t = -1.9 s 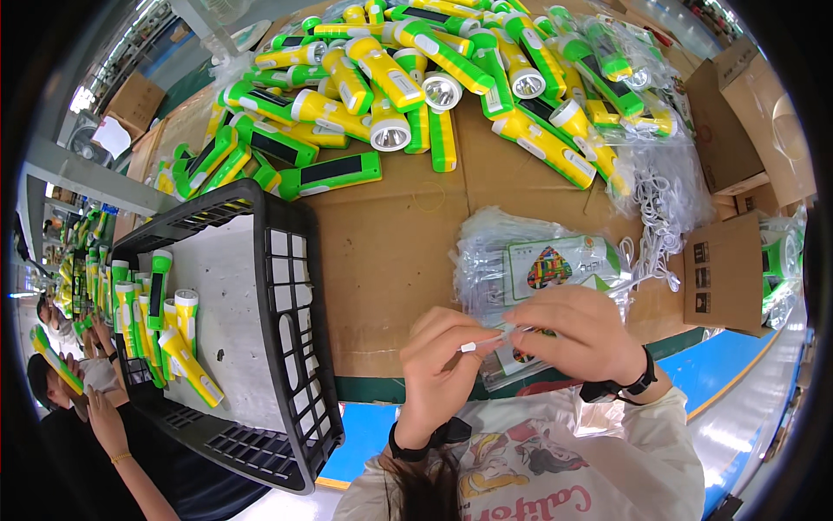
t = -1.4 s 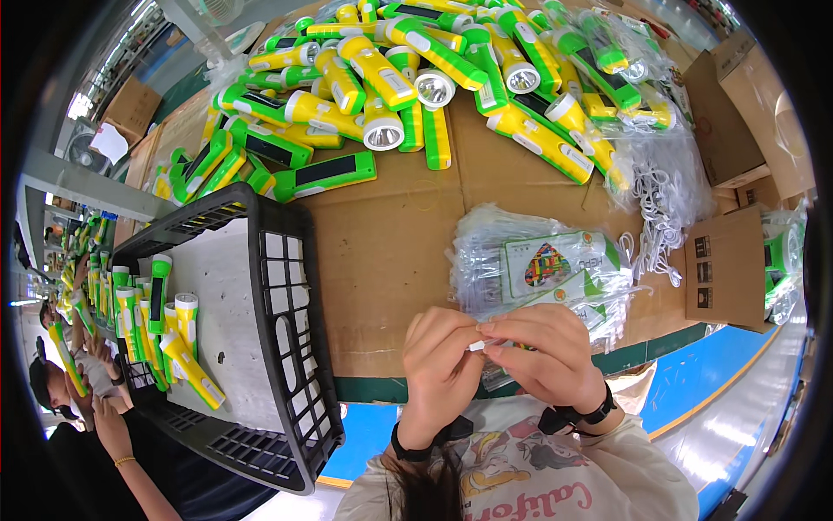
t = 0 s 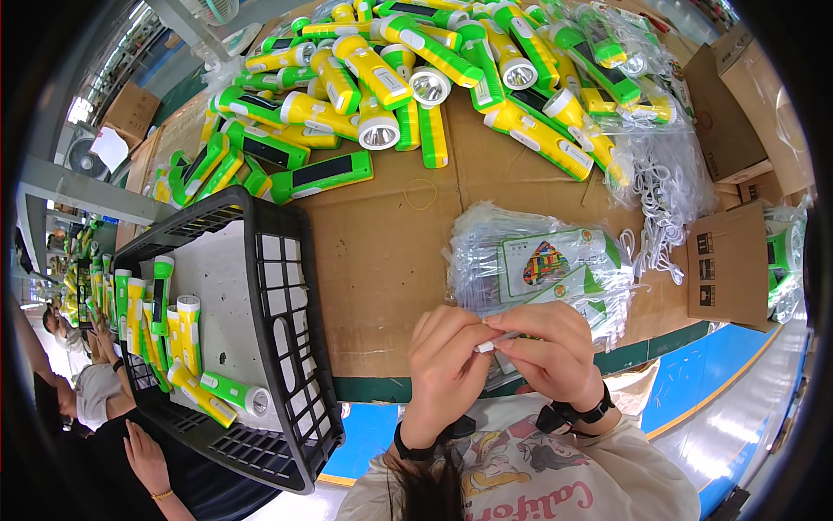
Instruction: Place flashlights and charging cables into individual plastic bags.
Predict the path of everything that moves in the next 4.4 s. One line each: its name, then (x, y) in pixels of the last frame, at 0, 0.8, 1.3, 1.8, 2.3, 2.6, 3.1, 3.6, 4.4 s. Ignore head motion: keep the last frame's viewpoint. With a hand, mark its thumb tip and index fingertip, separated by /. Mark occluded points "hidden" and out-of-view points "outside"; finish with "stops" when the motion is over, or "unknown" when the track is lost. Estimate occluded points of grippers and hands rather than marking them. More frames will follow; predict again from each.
green and yellow flashlight: (539, 141) (539, 141) (539, 141) (580, 196) (514, 364) (527, 349) (517, 308) (493, 310) (482, 337)
clear printed plastic bag: (502, 352) (511, 351) (505, 329) (496, 313) (484, 331) (534, 340) (514, 310) (492, 316) (511, 347)
coiled white charging cable: hidden hidden hidden hidden hidden hidden (632, 248) (541, 306) hidden
left hand: (488, 344)/(492, 330) (487, 354)/(489, 344) (461, 390)/(460, 379) (463, 380)/(464, 368) (481, 392)/(483, 381) (494, 401)/(496, 382) (471, 347)/(460, 332) (343, 184)/(338, 154) (415, 271)/(437, 270)
right hand: (499, 351)/(499, 341) (519, 346)/(539, 330) (565, 161)/(568, 124) (612, 173)/(557, 187) (523, 353)/(494, 334) (561, 334)/(552, 318) (636, 249)/(642, 243) (565, 317)/(563, 302) (443, 326)/(453, 305)

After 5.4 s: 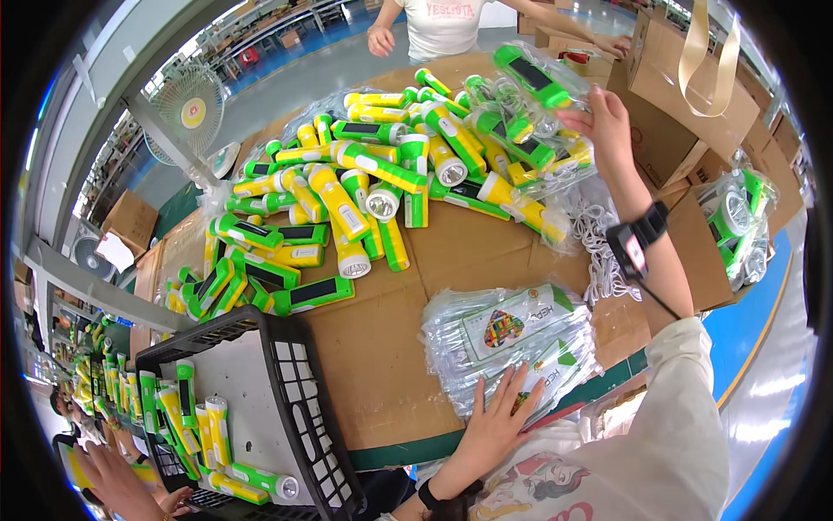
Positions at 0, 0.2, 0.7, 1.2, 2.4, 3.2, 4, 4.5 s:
green and yellow flashlight: (532, 76) (565, 93) hidden hidden hidden hidden hidden hidden
clear printed plastic bag: (536, 86) (560, 95) hidden hidden hidden hidden hidden hidden
clear printed plastic bag: hidden hidden hidden (503, 340) (458, 364) (448, 370) (453, 357) (484, 354)
cardboard box of bagged flashlights: (716, 241) (716, 241) (716, 241) (682, 251) (688, 216) stops
left hand: (531, 431)/(537, 379) (530, 432)/(537, 379) (491, 382)/(491, 340) (549, 384)/(566, 337) (489, 395)/(488, 363) (465, 384)/(464, 372) (481, 378)/(448, 342) (481, 402)/(460, 377)
right hand: (592, 86)/(584, 90) (569, 102)/(574, 90) (723, 341)/(730, 332) (741, 276)/(741, 267) (588, 355)/(593, 336) (497, 384)/(492, 364) (518, 349)/(520, 345) (545, 354)/(544, 350)

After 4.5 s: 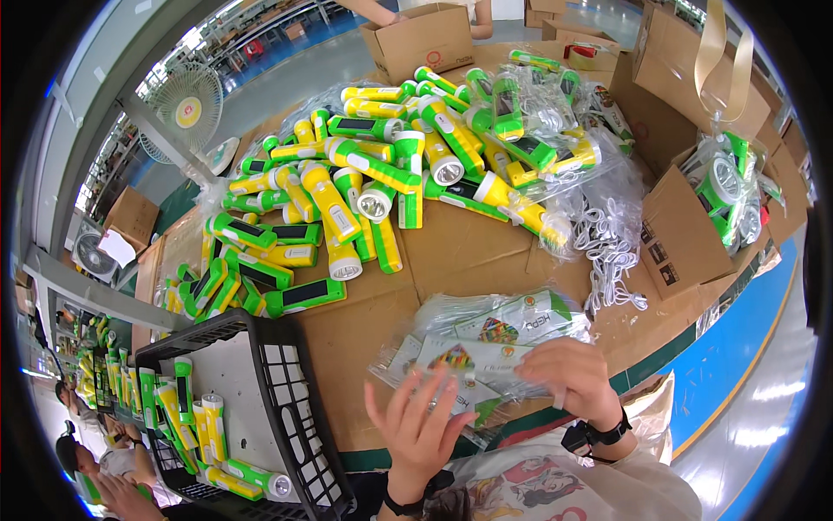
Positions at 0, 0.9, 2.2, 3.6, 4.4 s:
green and yellow flashlight: (329, 201) (329, 201) (329, 201) (332, 166) (503, 381)
clear printed plastic bag: (475, 363) (528, 395) (449, 390) (443, 426) (460, 407)
left hand: (471, 411)/(448, 387) (471, 423)/(464, 416) (446, 413)/(436, 408) (431, 472)/(427, 469) (449, 439)/(445, 432)
right hand: (540, 366)/(538, 362) (573, 370)/(575, 367) (460, 402)/(463, 384) (334, 190)/(340, 161) (511, 442)/(445, 398)

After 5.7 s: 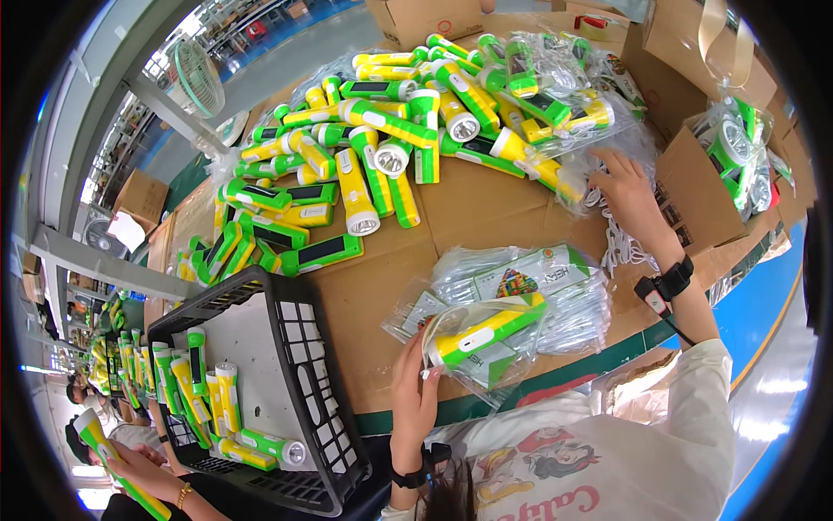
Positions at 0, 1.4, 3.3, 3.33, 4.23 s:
green and yellow flashlight: (485, 331) (446, 365) hidden hidden hidden
clear printed plastic bag: (485, 333) (465, 363) hidden hidden hidden
clear printed plastic bag: (436, 333) (436, 333) (466, 325) (466, 326) (555, 326)
left hand: (437, 369)/(423, 332) (374, 335)/(398, 338) (480, 373)/(468, 327) (479, 379)/(468, 333) (471, 363)/(466, 359)
right hand: (606, 193)/(598, 186) (382, 349)/(389, 327) (532, 373)/(499, 333) (534, 371)/(501, 334) (638, 283)/(626, 291)

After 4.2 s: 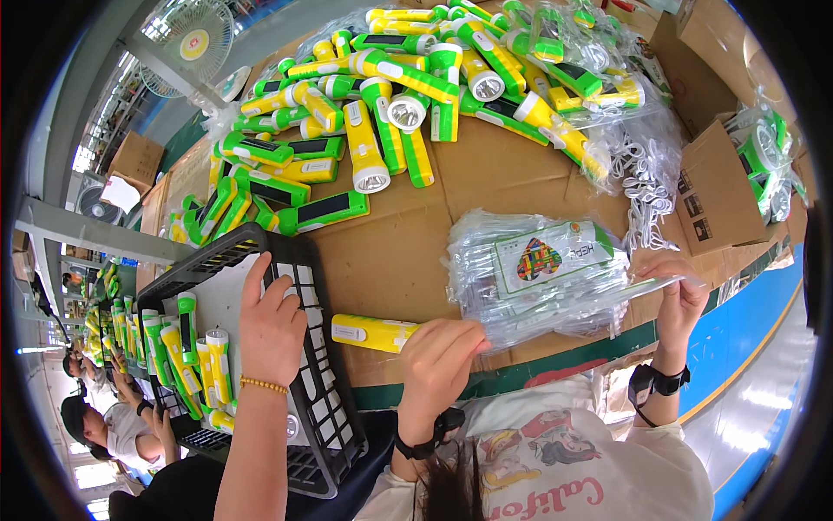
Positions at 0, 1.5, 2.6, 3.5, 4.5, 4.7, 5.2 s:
green and yellow flashlight: (380, 333) (380, 333) (554, 337) (502, 313) (479, 326) (539, 286) (489, 364)
clear printed plastic bag: (573, 307) (463, 423) (519, 382) (498, 316) (484, 316) (499, 290) (488, 372)
left hand: (483, 339)/(479, 334) (456, 466)/(449, 463) (495, 422)/(496, 409) (451, 358)/(449, 342) (457, 345)/(450, 310) (458, 341)/(457, 308) (397, 335)/(414, 320)
right hand: (662, 272)/(648, 279) (422, 328)/(407, 277) (548, 402)/(500, 336) (606, 243)/(596, 212) (509, 334)/(501, 323) (482, 348)/(472, 335) (390, 361)/(397, 335)

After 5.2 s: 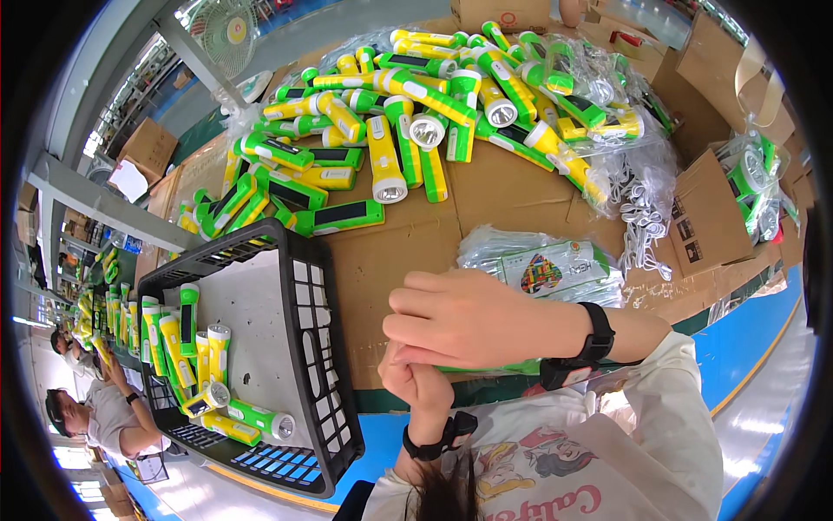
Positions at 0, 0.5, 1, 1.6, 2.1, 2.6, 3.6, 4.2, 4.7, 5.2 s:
green and yellow flashlight: (495, 369) (433, 369) (585, 165) hidden hidden hidden hidden hidden hidden hidden
green and yellow flashlight: (427, 98) (427, 98) (427, 98) (427, 98) (427, 98) (427, 98) (427, 98) (427, 98) (439, 98) (516, 262)
clear printed plastic bag: (497, 371) (435, 365) (583, 153) hidden hidden hidden hidden hidden hidden hidden
clear printed plastic bag: (549, 270) (549, 270) (549, 270) (543, 277) (544, 272) (521, 307) (498, 342) (476, 354) (474, 344) (469, 340)
left hand: (409, 338)/(425, 325) (322, 354)/(360, 360) (484, 338)/(465, 296) (514, 353)/(520, 320) (514, 353)/(521, 314) (481, 351)/(480, 311) (484, 358)/(483, 352) (417, 396)/(420, 395) (465, 403)/(467, 393) (472, 379)/(473, 365)
right hand: (404, 359)/(414, 333) (498, 378)/(502, 361) (671, 139)/(656, 152) (592, 302)/(589, 286) (591, 296)/(581, 282) (585, 321)/(583, 316) (522, 363)/(525, 345) (515, 250)/(507, 253) (420, 93)/(448, 90) (504, 336)/(466, 283)

